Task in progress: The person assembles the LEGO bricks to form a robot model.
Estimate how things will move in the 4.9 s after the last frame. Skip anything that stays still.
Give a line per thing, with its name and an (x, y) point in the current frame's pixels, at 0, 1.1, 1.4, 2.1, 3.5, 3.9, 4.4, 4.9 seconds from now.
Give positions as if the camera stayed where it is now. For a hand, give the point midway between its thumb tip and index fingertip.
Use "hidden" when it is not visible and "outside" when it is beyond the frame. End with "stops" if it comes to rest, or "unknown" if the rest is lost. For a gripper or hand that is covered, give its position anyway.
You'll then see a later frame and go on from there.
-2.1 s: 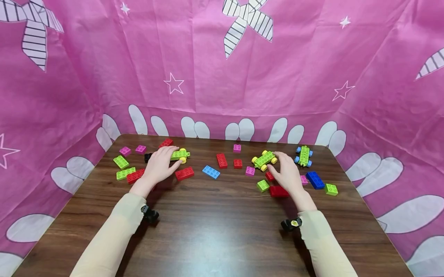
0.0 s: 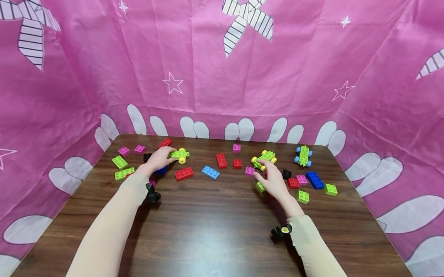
green wheeled brick base with yellow wheels: (178, 155) (194, 149) (204, 157) (216, 179) (220, 200) stops
left hand: (179, 155) (197, 151) (206, 159) (220, 181) (224, 204) (224, 204) (221, 196) (220, 197)
right hand: (261, 168) (238, 167) (234, 168) (230, 180) (231, 202) stops

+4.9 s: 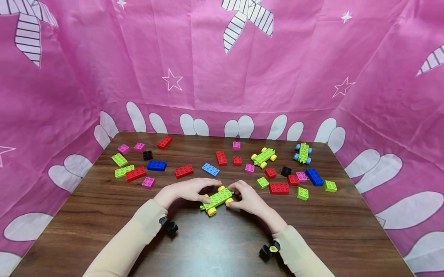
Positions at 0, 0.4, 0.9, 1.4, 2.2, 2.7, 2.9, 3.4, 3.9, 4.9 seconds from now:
right hand: (231, 200) (230, 198) (230, 199) (231, 199) (225, 200) (222, 202) (221, 202) (220, 202) (221, 202) (232, 167)

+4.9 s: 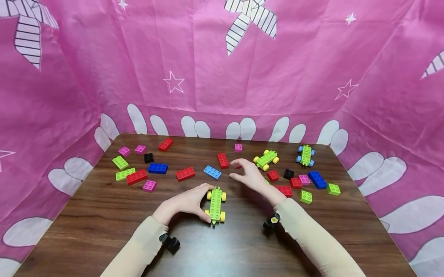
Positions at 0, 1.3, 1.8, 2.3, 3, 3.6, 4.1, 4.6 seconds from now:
small pink square brick: (238, 147) (238, 147) (238, 147) (238, 147) (238, 145) (235, 145) (233, 155) (227, 169)
right hand: (234, 170) (243, 147) (241, 147) (242, 148) (241, 146) (239, 147) (236, 157) (230, 172)

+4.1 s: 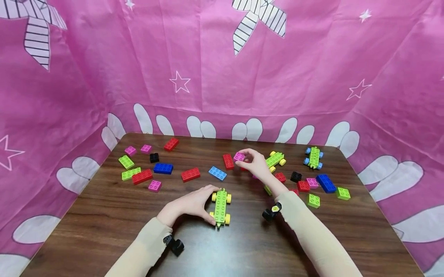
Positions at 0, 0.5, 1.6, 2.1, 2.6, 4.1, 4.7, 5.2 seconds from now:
small pink square brick: (239, 157) (233, 172) (224, 192) (222, 197) stops
right hand: (242, 158) (235, 174) (225, 194) (223, 199) stops

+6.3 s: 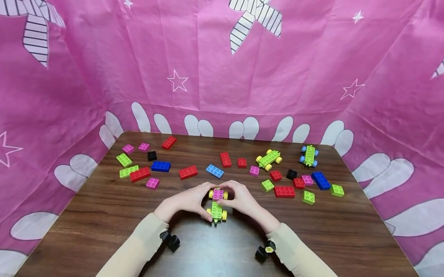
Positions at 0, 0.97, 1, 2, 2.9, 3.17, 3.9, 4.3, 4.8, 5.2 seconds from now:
lime green 2x4 brick: (128, 171) (128, 171) (128, 171) (128, 171) (130, 171) (131, 171) (129, 165) (141, 163) (163, 165) (178, 175)
left hand: (220, 204) (187, 177) (185, 175) (132, 164) (131, 171) (131, 171) (129, 167) (141, 164) (167, 166) (183, 176)

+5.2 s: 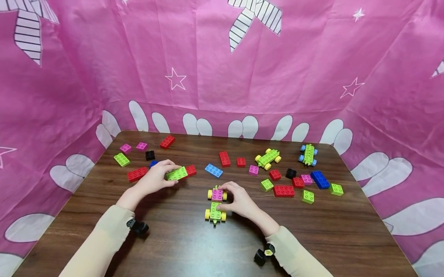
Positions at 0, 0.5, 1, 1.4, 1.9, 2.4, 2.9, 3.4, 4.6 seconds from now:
lime green 2x4 brick: (176, 175) (187, 182) (199, 183) (204, 185) (209, 185) (211, 186) (212, 190) stops
left hand: (182, 175) (193, 184) (205, 186) (210, 187) (216, 186) (218, 189) (217, 196) stops
right hand: (221, 200) (221, 200) (221, 199) (221, 193) (220, 186) (221, 186) (222, 188) (222, 190) (222, 192)

